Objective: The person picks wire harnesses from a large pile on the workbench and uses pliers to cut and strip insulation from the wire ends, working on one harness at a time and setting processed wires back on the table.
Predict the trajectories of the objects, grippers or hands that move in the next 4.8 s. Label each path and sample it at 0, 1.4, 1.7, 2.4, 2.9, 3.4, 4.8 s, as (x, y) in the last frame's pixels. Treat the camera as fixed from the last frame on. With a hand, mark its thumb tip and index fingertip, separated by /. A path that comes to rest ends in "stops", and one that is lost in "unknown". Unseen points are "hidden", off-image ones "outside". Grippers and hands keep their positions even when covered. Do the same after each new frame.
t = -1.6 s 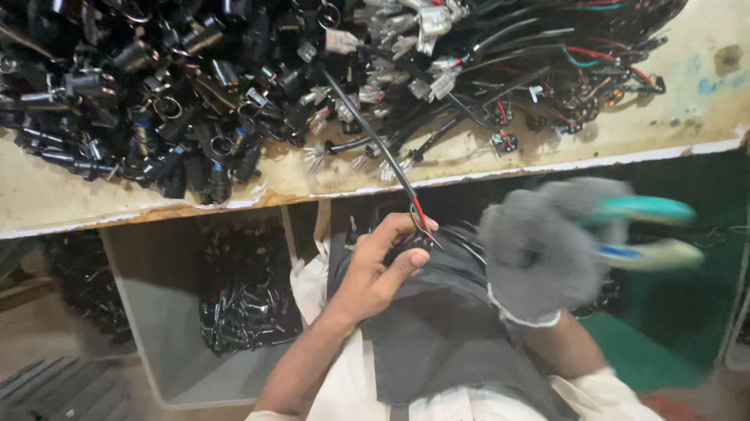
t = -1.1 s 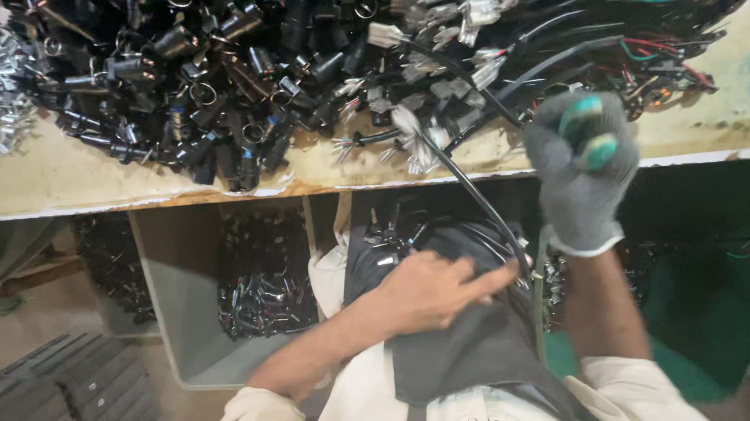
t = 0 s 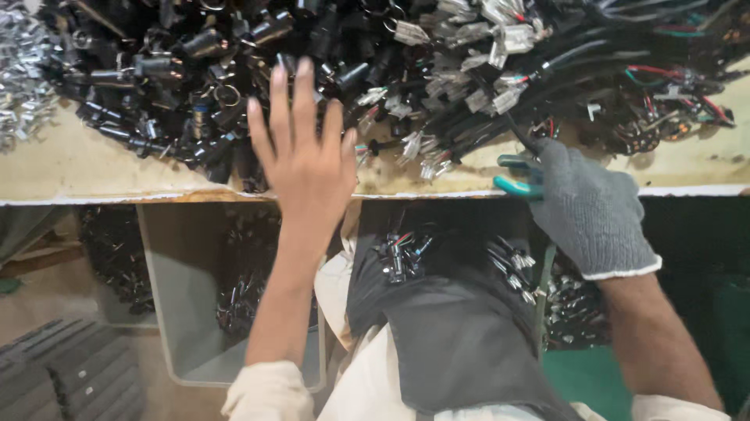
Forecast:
teal-handled pliers: (520, 178) (626, 227) (630, 126) (530, 212) (546, 178) (539, 189) (519, 252)
black wire harness: (498, 108) (429, 163) (474, 248) hidden hidden hidden hidden
black wire harness: hidden hidden hidden (507, 140) (495, 144) (491, 145) (460, 179)
left hand: (354, 137)/(337, 113) (470, 281)/(474, 237) (410, 265)/(436, 221) (402, 99)/(364, 64) (387, 111)/(368, 92) (374, 120)/(375, 86) (469, 258)/(468, 240)
right hand: (525, 184)/(545, 155) (563, 238)/(558, 245) (651, 130)/(659, 106) (539, 212)/(554, 185) (538, 182)/(549, 153) (526, 188)/(553, 162) (476, 257)/(488, 240)

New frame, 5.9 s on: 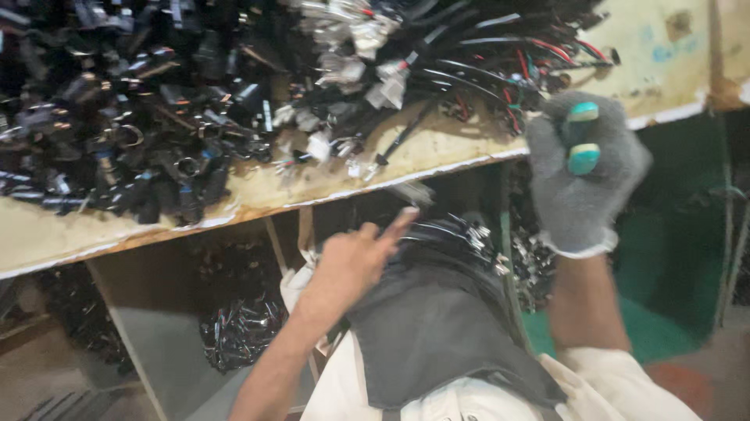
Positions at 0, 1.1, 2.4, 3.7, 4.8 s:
teal-handled pliers: (582, 136) (541, 127) (503, 234) (457, 164) (449, 156)
black wire harness: hidden (466, 93) (379, 152) hidden hidden
black ignition switch barrel: hidden (332, 195) (402, 237) hidden hidden
left hand: (387, 257)/(403, 221) (336, 223)/(339, 175) (399, 237)/(410, 223) (245, 143)/(234, 112) (386, 237)/(383, 197)
right hand: (526, 128)/(539, 112) (499, 138)/(505, 142) (460, 227)/(465, 217) (464, 159)/(472, 144) (459, 164)/(464, 140)

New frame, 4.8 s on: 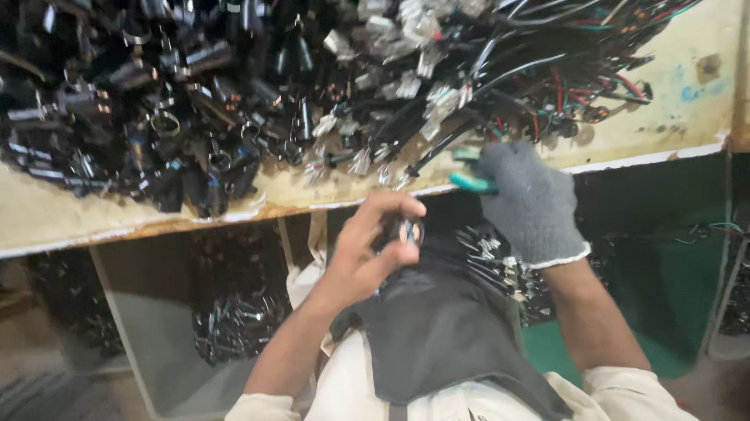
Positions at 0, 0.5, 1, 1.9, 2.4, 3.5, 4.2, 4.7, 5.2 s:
teal-handled pliers: (473, 171) (497, 238) (467, 289) (502, 164) (613, 162) (522, 164) (497, 220) (612, 244) (596, 189)
black wire harness: (486, 120) (474, 163) (395, 150) (379, 171) (458, 258) hidden hidden hidden hidden
black wire harness: hidden hidden hidden hidden hidden (482, 110) (392, 184) (374, 167) (385, 197)
black ignition switch barrel: (401, 232) (416, 237) (423, 245) (409, 264) hidden hidden hidden hidden hidden
black ignition switch barrel: hidden hidden hidden hidden hidden (308, 90) (429, 256) (420, 256) hidden
left hand: (416, 248)/(413, 207) (421, 240)/(433, 228) (426, 243)/(438, 237) (412, 266)/(412, 262) (404, 267)/(398, 239) (313, 120)/(272, 87) (440, 268)/(435, 231) (446, 272)/(447, 237) (434, 291)/(467, 269)
right hand: (482, 180)/(490, 156) (474, 229)/(462, 209) (453, 277)/(441, 253) (471, 205)/(469, 211) (571, 131)/(581, 114) (515, 161)/(526, 154) (451, 247)/(451, 226) (526, 234)/(521, 246) (543, 188)/(540, 190)

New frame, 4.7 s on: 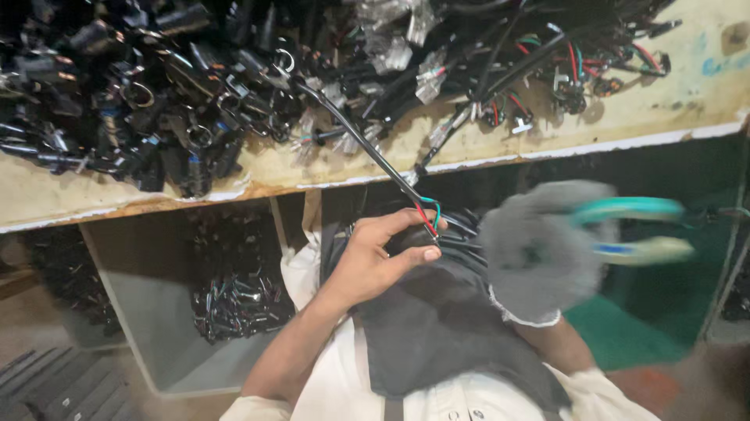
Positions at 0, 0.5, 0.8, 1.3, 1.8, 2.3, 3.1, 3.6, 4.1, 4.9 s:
teal-handled pliers: (615, 230) (602, 170) (475, 124) (480, 180) (490, 160) (581, 131) (449, 282) (602, 246) (583, 208) (497, 118)
black wire harness: (366, 145) (378, 178) (453, 250) hidden hidden hidden hidden hidden hidden hidden
black wire harness: hidden hidden hidden hidden hidden (466, 155) (415, 169) (375, 162) (358, 155) (445, 233)
black ignition switch barrel: hidden hidden hidden hidden (271, 160) (304, 149) (401, 232) (410, 249) (401, 253) hidden
left hand: (439, 256)/(441, 220) (429, 275)/(462, 254) (404, 239)/(412, 192) (277, 146)/(287, 118) (286, 170)/(253, 149) (322, 142)/(302, 108) (408, 231)/(421, 216) (410, 251)/(425, 234) (398, 258)/(421, 240) (403, 257)/(409, 232)
right hand: (524, 218)/(518, 231) (544, 169)/(541, 171) (466, 133)/(500, 111) (486, 169)/(499, 142) (482, 159)/(505, 147) (525, 148)/(524, 142) (423, 240)/(424, 227) (532, 251)/(525, 247) (505, 229)/(508, 230) (489, 111)/(506, 94)

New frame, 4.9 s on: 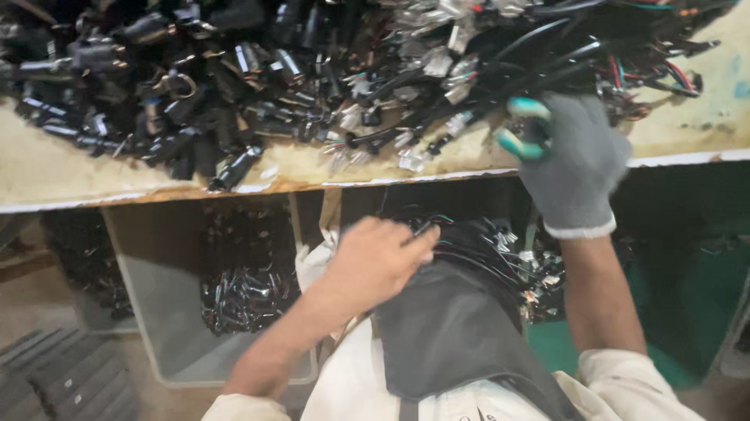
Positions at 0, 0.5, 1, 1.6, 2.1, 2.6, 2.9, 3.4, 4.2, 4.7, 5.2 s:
teal-handled pliers: (525, 129) (501, 170) (507, 152) (502, 173) (506, 168) (508, 139) (499, 191) (481, 160) (476, 161) (448, 272) (610, 224)
black wire harness: hidden hidden hidden hidden hidden hidden hidden hidden (486, 119) (426, 148) (426, 164)
black ignition switch barrel: hidden hidden hidden hidden (318, 144) (452, 240) (424, 234) (417, 185) (429, 221) (425, 226) (428, 243)
left hand: (419, 261)/(427, 236) (322, 123)/(312, 79) (342, 118)/(332, 83) (318, 122)/(338, 92) (322, 170)/(319, 131) (457, 253)/(469, 234) (434, 239)/(445, 225) (441, 191)/(399, 130) (446, 233)/(445, 202) (448, 226)/(459, 216) (444, 250)/(446, 225)
right hand: (517, 121)/(536, 105) (507, 165)/(531, 146) (511, 162)/(535, 142) (522, 185)/(514, 153) (501, 173)/(508, 146) (521, 147)/(521, 119) (498, 197)/(514, 160) (484, 160)/(500, 126) (482, 165)/(505, 153) (455, 252)/(444, 235) (547, 223)/(537, 237)

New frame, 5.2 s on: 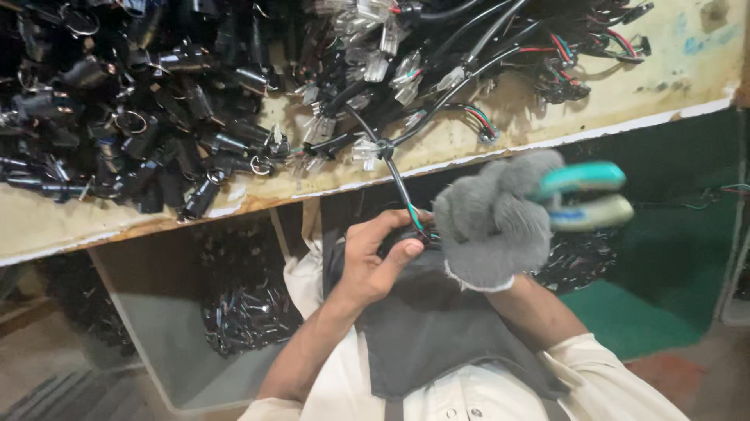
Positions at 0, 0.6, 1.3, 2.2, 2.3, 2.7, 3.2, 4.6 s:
teal-handled pliers: (572, 199) (480, 144) (453, 142) (480, 265) (472, 284) (656, 221) (417, 85) (510, 113)
black wire harness: (389, 164) (444, 236) hidden hidden hidden hidden hidden hidden
black wire harness: (443, 109) (435, 108) (426, 108) (378, 151) (378, 157) (377, 160) (382, 189) hidden
black ignition switch barrel: hidden hidden (235, 109) (413, 240) (411, 245) (417, 252) (462, 284) hidden
left hand: (421, 246)/(421, 220) (399, 247)/(392, 213) (297, 135)/(243, 105) (428, 252)/(431, 224) (428, 256)/(436, 232) (432, 274)/(439, 236) (444, 295)/(462, 253) (397, 215)/(409, 190)
right hand: (512, 206)/(506, 221) (450, 137)/(456, 100) (473, 161)/(468, 135) (438, 253)/(439, 247) (438, 257)/(442, 247) (541, 234)/(542, 233) (383, 109)/(390, 98) (491, 129)/(491, 104)

